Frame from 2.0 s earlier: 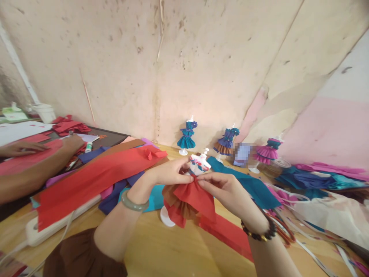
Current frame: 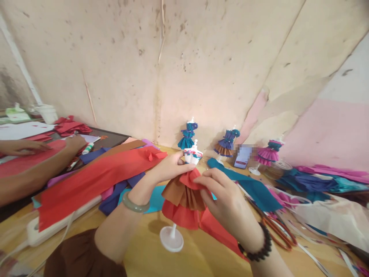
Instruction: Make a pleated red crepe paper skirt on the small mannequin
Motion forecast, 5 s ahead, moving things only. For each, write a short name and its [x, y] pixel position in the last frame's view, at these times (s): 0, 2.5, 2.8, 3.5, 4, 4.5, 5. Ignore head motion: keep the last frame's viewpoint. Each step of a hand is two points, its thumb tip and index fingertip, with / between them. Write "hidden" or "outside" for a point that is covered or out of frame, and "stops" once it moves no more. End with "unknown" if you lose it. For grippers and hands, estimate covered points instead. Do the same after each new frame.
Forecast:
red crepe paper strip, partly pleated: [208, 217] [213, 217] [213, 218] [213, 218] [217, 221] stops
right hand: [204, 185]/[192, 183] [202, 185]/[206, 190] [202, 186]/[201, 191] [202, 187]/[198, 189] [202, 185]/[199, 190] [201, 186]/[196, 188] [200, 183]/[202, 191]

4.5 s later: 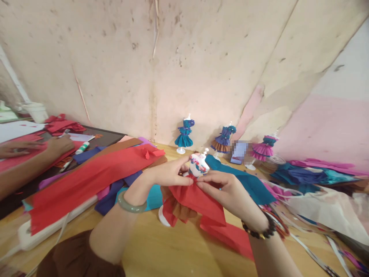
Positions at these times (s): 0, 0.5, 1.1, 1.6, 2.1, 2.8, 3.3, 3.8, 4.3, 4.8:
red crepe paper strip, partly pleated: [214, 217] [214, 217] [214, 217] [214, 217] [215, 216] [210, 213] [205, 214] [203, 210] [209, 213] [210, 212]
left hand: [195, 183]/[203, 161] [197, 184]/[205, 159] [200, 178]/[203, 158] [200, 177]/[200, 167] [198, 178]/[201, 170] [196, 174]/[200, 156] [192, 166]/[193, 151] [190, 162]/[195, 150] [196, 175]/[204, 157] [199, 179]/[203, 157]
right hand: [198, 183]/[193, 185] [197, 180]/[199, 188] [199, 180]/[201, 186] [198, 178]/[201, 183] [198, 178]/[199, 183] [197, 175]/[193, 174] [194, 188]/[192, 178] [200, 188]/[189, 188] [201, 175]/[199, 179] [199, 176]/[201, 182]

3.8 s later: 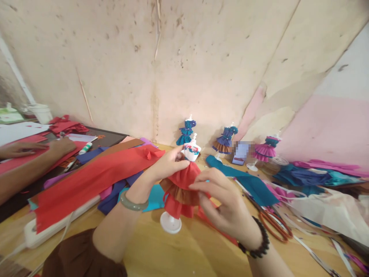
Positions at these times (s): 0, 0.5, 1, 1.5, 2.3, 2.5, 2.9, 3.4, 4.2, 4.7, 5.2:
left hand: [192, 163]/[196, 151] [198, 175]/[205, 158] [201, 180]/[205, 157] [200, 178]/[205, 159] [199, 181]/[205, 165] [199, 181]/[205, 163] [200, 180]/[206, 162] [201, 176]/[202, 162] [199, 174]/[201, 164] [197, 176]/[202, 161] [195, 174]/[201, 155]
right hand: [202, 188]/[190, 189] [203, 175]/[200, 179] [201, 176]/[203, 182] [202, 181]/[199, 185] [200, 179]/[201, 186] [200, 179]/[202, 186] [200, 178]/[203, 185] [198, 176]/[202, 182] [197, 176]/[200, 184] [198, 176]/[201, 184] [201, 177]/[197, 179]

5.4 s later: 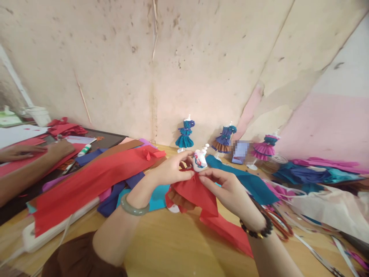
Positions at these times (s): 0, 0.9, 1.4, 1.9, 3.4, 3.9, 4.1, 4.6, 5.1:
left hand: [193, 174]/[199, 155] [193, 174]/[200, 153] [194, 174]/[200, 154] [199, 175]/[201, 158] [197, 176]/[201, 151] [198, 176]/[203, 154] [198, 176]/[203, 154] [197, 176]/[203, 155] [191, 163]/[189, 147]
right hand: [200, 177]/[195, 179] [200, 176]/[197, 177] [199, 174]/[199, 178] [197, 174]/[201, 179] [199, 175]/[202, 181] [201, 178]/[202, 185] [201, 181]/[198, 184] [200, 183]/[204, 188] [201, 181]/[192, 176]

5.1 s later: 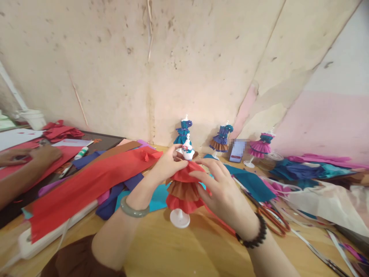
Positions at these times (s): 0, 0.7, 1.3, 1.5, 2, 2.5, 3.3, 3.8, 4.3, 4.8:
red crepe paper strip, partly pleated: [206, 205] [200, 199] [205, 205] [208, 208] [213, 210] [212, 209] [211, 210] stops
left hand: [189, 163]/[187, 147] [186, 161]/[185, 145] [188, 173]/[194, 150] [188, 172]/[193, 150] [192, 176]/[194, 151] [190, 174]/[195, 151] stops
right hand: [199, 180]/[189, 176] [194, 188]/[188, 185] [194, 181]/[197, 185] [196, 180]/[202, 187] [198, 177]/[194, 178] [198, 177]/[193, 178] [198, 176]/[193, 177] [196, 177]/[194, 180] [197, 175]/[195, 177] [196, 174]/[195, 177]

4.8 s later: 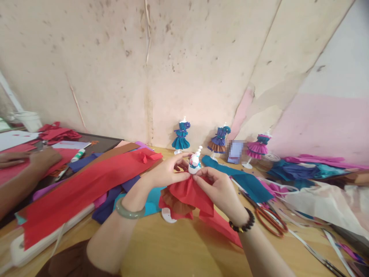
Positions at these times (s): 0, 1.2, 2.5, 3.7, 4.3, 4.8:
left hand: [191, 175]/[195, 155] [193, 174]/[185, 145] [190, 175]/[188, 146] [192, 175]/[189, 146] stops

